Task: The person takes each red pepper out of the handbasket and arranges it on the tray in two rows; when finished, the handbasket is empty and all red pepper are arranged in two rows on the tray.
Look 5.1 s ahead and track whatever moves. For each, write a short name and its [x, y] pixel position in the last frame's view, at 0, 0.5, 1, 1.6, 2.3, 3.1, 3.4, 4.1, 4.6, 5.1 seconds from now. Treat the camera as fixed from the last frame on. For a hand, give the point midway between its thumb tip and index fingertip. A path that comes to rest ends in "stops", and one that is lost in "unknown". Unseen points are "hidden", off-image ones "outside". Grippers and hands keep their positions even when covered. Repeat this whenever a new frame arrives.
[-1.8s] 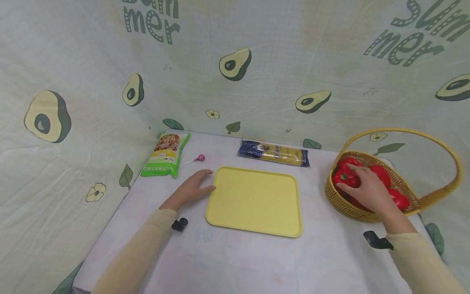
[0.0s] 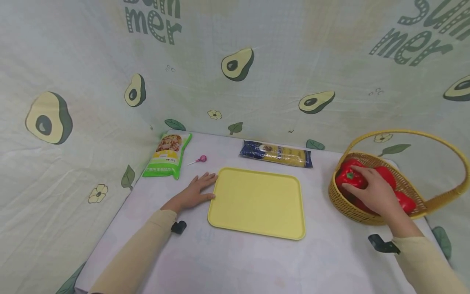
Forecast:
red bell pepper: [350, 180] [350, 177] [344, 175] [327, 179] [306, 181] [284, 180] [276, 179] [261, 176] [248, 174] [236, 172]
right hand: [353, 178] [353, 173] [347, 172] [329, 177] [306, 179] [283, 178] [275, 178] [259, 174] [245, 173] [233, 171]

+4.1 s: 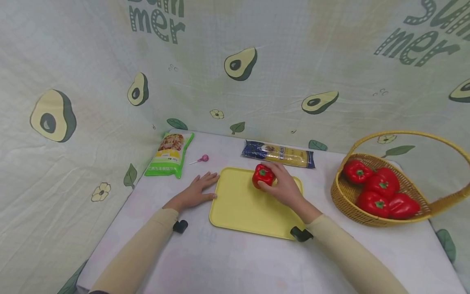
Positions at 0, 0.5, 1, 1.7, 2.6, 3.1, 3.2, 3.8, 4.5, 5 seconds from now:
red bell pepper: [264, 176] [251, 174] [238, 172] [232, 172] stops
right hand: [261, 174] [247, 173] [235, 171] stops

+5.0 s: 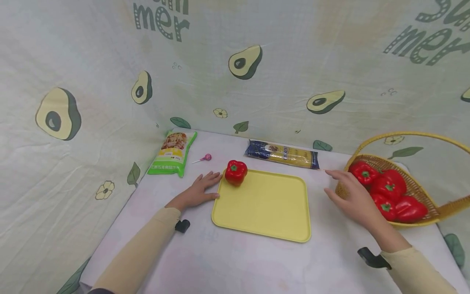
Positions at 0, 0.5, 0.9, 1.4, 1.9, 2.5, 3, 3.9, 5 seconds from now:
red bell pepper: [382, 207] [382, 207] [382, 207] [382, 207] [379, 204] [367, 199] [365, 198] [367, 196] [368, 194]
right hand: [329, 183] [354, 189] [372, 194] [381, 204] [381, 205] [372, 200] [370, 197] [373, 194] [371, 188]

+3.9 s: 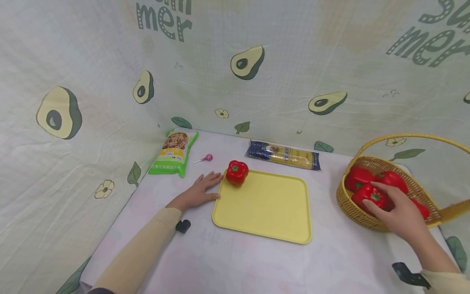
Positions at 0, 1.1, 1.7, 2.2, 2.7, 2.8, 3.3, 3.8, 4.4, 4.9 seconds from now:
red bell pepper: [369, 198] [370, 195] [354, 196] [339, 197] [324, 194] [320, 193] [306, 189] [293, 185] [279, 180] [270, 176]
right hand: [375, 196] [373, 190] [356, 193] [340, 193] [325, 190] [321, 190] [306, 186] [292, 181] [276, 176] [268, 173]

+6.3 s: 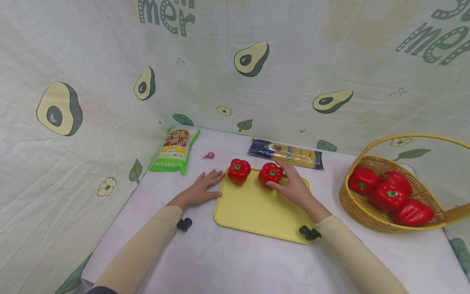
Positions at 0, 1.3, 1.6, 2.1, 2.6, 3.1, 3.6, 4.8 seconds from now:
right hand: [273, 172] [301, 177] [313, 179] [342, 178] [372, 181] [387, 185] [390, 189] [391, 190]

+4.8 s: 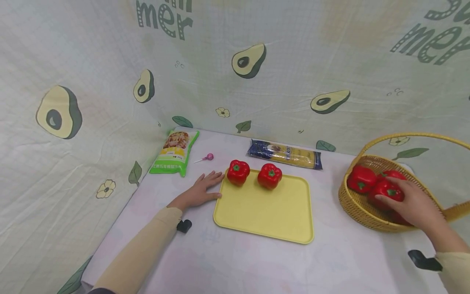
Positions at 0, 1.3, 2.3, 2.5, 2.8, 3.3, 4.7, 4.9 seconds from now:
red bell pepper: [386, 194] [387, 192] [380, 189] [375, 189] [367, 188] [354, 190] [317, 191] [313, 189]
right hand: [389, 189] [393, 185] [383, 184] [378, 184] [369, 185] [356, 185] [316, 188] [312, 186]

